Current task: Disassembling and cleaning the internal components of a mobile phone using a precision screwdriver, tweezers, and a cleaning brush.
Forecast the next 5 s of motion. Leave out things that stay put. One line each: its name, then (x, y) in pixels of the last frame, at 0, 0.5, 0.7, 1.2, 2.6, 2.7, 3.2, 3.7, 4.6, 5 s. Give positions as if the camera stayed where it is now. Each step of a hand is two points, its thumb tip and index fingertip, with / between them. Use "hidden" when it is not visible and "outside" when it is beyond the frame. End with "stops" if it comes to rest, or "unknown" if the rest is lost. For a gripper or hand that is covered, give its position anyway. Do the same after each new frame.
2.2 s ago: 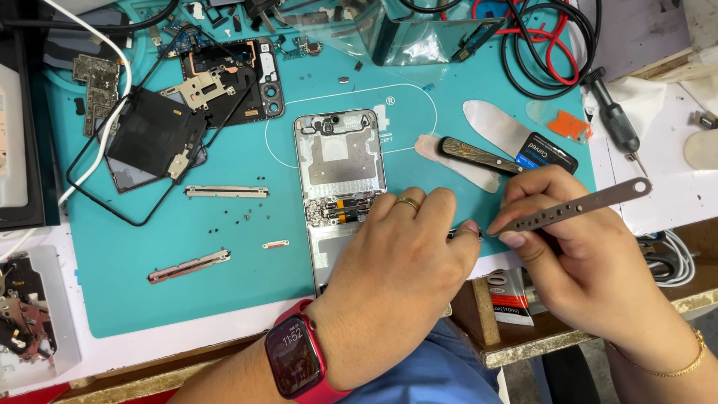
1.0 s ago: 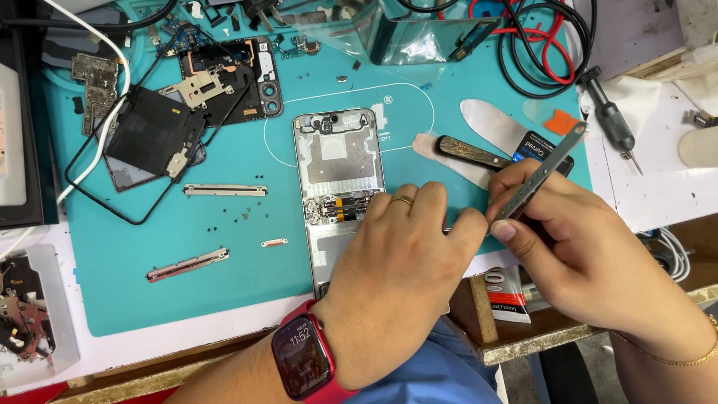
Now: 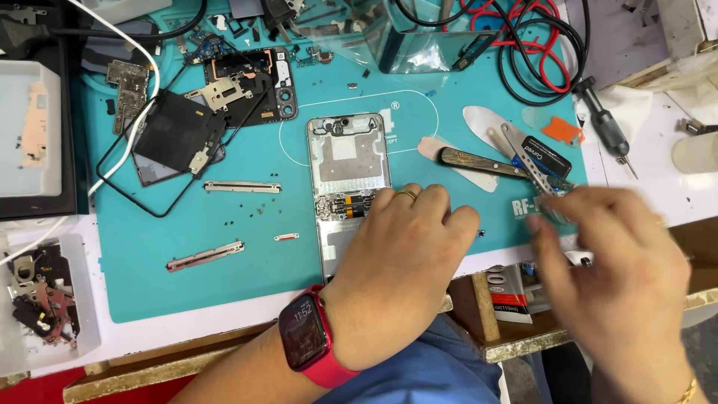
perforated metal tweezers: (536, 171) (539, 169) (539, 169) (539, 169) (688, 185) (698, 223) (582, 192) (578, 211) (576, 203) (569, 238)
wooden-handled knife: (498, 167) (498, 167) (498, 167) (498, 167) (534, 167) (553, 157) (537, 142) stops
left hand: (410, 249)/(446, 248) (419, 241)/(445, 246) (420, 244)/(445, 245) (423, 244)/(446, 245) (475, 150)/(490, 158) (489, 141)/(518, 140) (450, 231)/(467, 241) (456, 228)/(460, 252) (470, 229)/(467, 252) (475, 229)/(472, 250)
right hand: (537, 215)/(545, 198) (490, 236)/(491, 230) (488, 234)/(495, 235) (490, 238)/(500, 241) (674, 212)/(666, 207) (680, 238)/(680, 224) (522, 235)/(521, 211) (513, 234)/(513, 228) (514, 235)/(509, 231) (519, 237)/(503, 235)

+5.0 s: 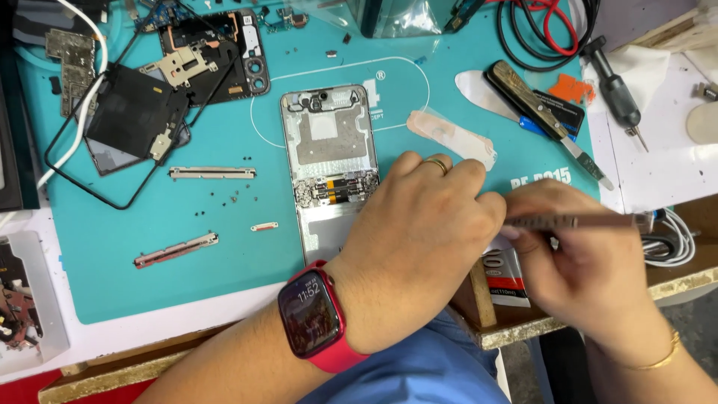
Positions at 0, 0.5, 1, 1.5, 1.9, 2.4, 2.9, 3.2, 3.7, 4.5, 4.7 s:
perforated metal tweezers: (574, 222) (586, 199) (585, 207) (584, 222) (597, 226) (664, 211) (668, 207) (601, 201) (600, 197) (560, 240) (624, 226)
silver hinge cover: hidden hidden hidden (488, 217) (478, 214) (466, 210) (454, 206) hidden hidden hidden hidden
left hand: (471, 213)/(467, 236) (466, 213)/(464, 237) (463, 213)/(463, 238) (428, 220)/(462, 230) (418, 212)/(450, 228) (470, 205)/(466, 228) (500, 359)/(477, 348) (463, 228)/(474, 211) (435, 219)/(453, 238) (453, 212)/(461, 233) (444, 212)/(452, 231)
right hand: (518, 221)/(501, 219) (513, 220)/(509, 216) (514, 218)/(508, 215) (518, 215)/(508, 214) (522, 218)/(515, 219) (596, 220)/(605, 209) (563, 222)/(561, 216) (523, 212)/(519, 210) (524, 210)/(518, 208) (541, 222)/(504, 215) (545, 196)/(538, 195)

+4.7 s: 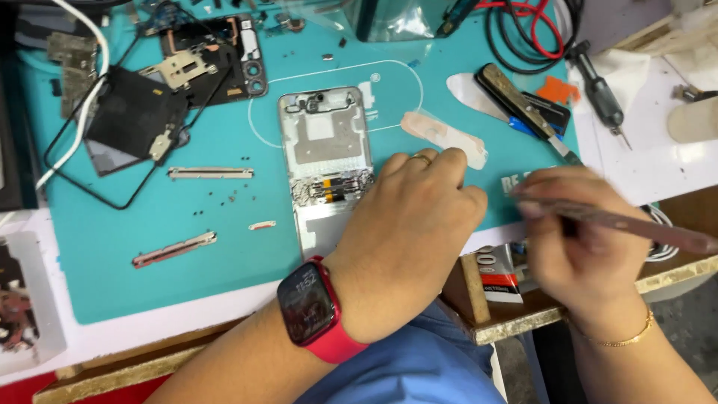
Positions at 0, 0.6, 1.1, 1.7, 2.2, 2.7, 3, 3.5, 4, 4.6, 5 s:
perforated metal tweezers: (611, 221) (582, 215) (594, 202) (591, 197) (573, 185) (583, 175) (564, 164) (570, 163) (565, 171) (666, 165) (615, 185)
left hand: (441, 210)/(448, 229) (454, 209)/(457, 230) (448, 210)/(457, 230) (453, 207)/(458, 230) (455, 208)/(458, 228) (453, 207)/(456, 230) (460, 200)/(471, 208) (463, 201)/(474, 214) (473, 201)/(475, 214) (488, 186)/(519, 162) (437, 201)/(436, 216)
right hand: (537, 195)/(530, 194) (513, 209)/(510, 204) (523, 203)/(517, 206) (520, 205)/(513, 205) (510, 210)/(502, 208) (513, 201)/(506, 201) (509, 203)/(498, 200) (515, 206)/(503, 206) (511, 213)/(496, 212) (602, 190)/(621, 164) (529, 204)/(530, 194)

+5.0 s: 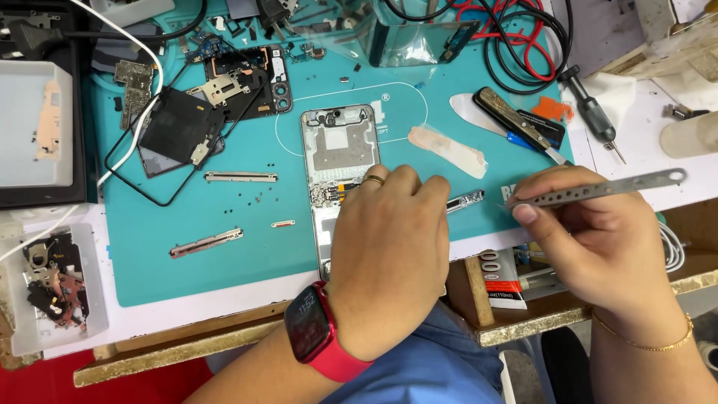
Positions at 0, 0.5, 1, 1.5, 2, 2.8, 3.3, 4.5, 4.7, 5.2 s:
perforated metal tweezers: (595, 190) (566, 179) (585, 177) (608, 162) (610, 154) (574, 182) (601, 195) (542, 156) (535, 149) (543, 146)
left hand: (434, 203)/(434, 217) (437, 215)/(450, 231) (438, 214)/(447, 233) (472, 192)/(476, 207) (480, 183)/(484, 206) (457, 217)/(473, 196) (458, 214)/(456, 232) (456, 210)/(456, 228) (465, 205)/(459, 225) (456, 208)/(458, 228)
right hand: (520, 208)/(521, 199) (511, 202)/(506, 198) (516, 195)/(512, 188) (532, 186)/(528, 179) (534, 181)/(531, 174) (511, 200)/(509, 199) (529, 179)/(525, 184) (504, 192)/(495, 192) (500, 199)/(485, 198) (501, 190)/(491, 195)

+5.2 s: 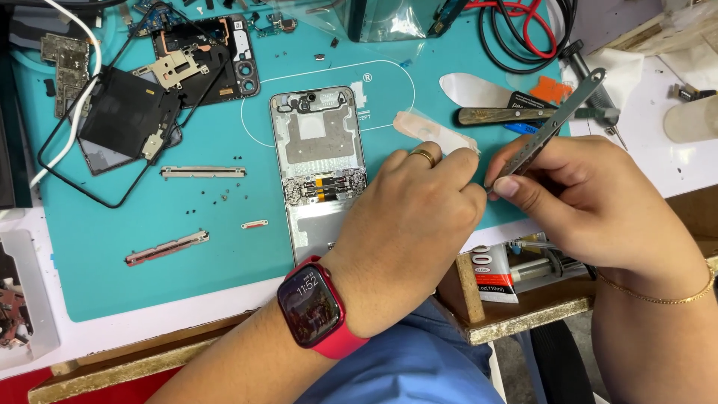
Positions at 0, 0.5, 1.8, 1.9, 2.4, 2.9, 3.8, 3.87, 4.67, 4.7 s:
perforated metal tweezers: (546, 132) (644, 122) (586, 151) stops
foldable phone frame: hidden hidden (316, 199) (316, 199) (316, 199) (310, 205) (399, 177) (396, 185) (389, 272) (383, 272)
left hand: (447, 201)/(450, 224) (450, 201)/(447, 225) (357, 375)/(371, 365) (337, 388)/(347, 368) (192, 389)/(204, 366) (202, 370)/(211, 346) (389, 241)/(314, 160) (389, 249)/(322, 172) outside/(327, 227) outside/(328, 223)
right hand: (498, 182)/(486, 187) (579, 172)/(561, 174) (495, 195)/(498, 178) (478, 219)/(476, 206) (441, 379)/(490, 385) (352, 309)/(357, 282) (555, 127)/(535, 135) (553, 134)/(535, 146) (394, 326)/(390, 319) (393, 331)/(386, 326)

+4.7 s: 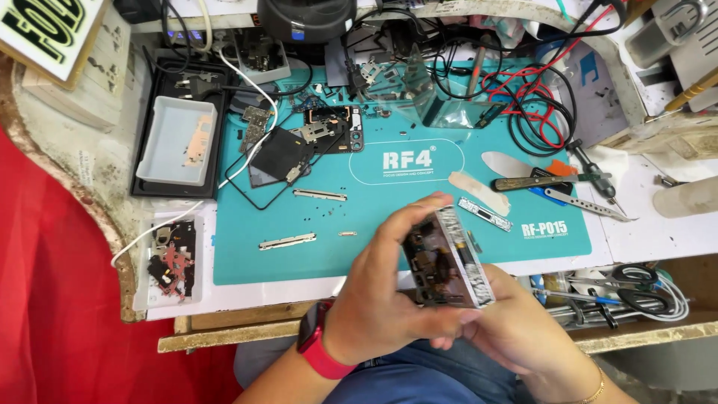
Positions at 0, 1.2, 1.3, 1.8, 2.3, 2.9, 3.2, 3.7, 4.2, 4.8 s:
silver hinge cover: (485, 214) (485, 222) (479, 226) (481, 201) (457, 222) (450, 224) (440, 224) (433, 225) (433, 229) (431, 208)
foldable phone frame: (447, 258) (424, 224) (424, 228) (423, 229) (426, 231) (424, 231) (424, 231) (418, 233) stops
left hand: (470, 313)/(431, 206) (441, 261)/(433, 190) (440, 265)/(434, 192) (436, 256)/(418, 196) (432, 251)/(415, 193) (429, 250)/(418, 192) (439, 253)/(433, 194) (437, 252)/(425, 190) (439, 257)/(428, 193) (445, 246)/(448, 217)
right hand: (444, 318)/(439, 315) (494, 228)/(486, 179) (490, 231)/(489, 179) (500, 203)/(514, 202) (462, 247)/(482, 243) (452, 251)/(469, 244) (438, 264)/(458, 243) (433, 287)/(459, 239) (460, 274)/(477, 232) (448, 260)/(449, 242)

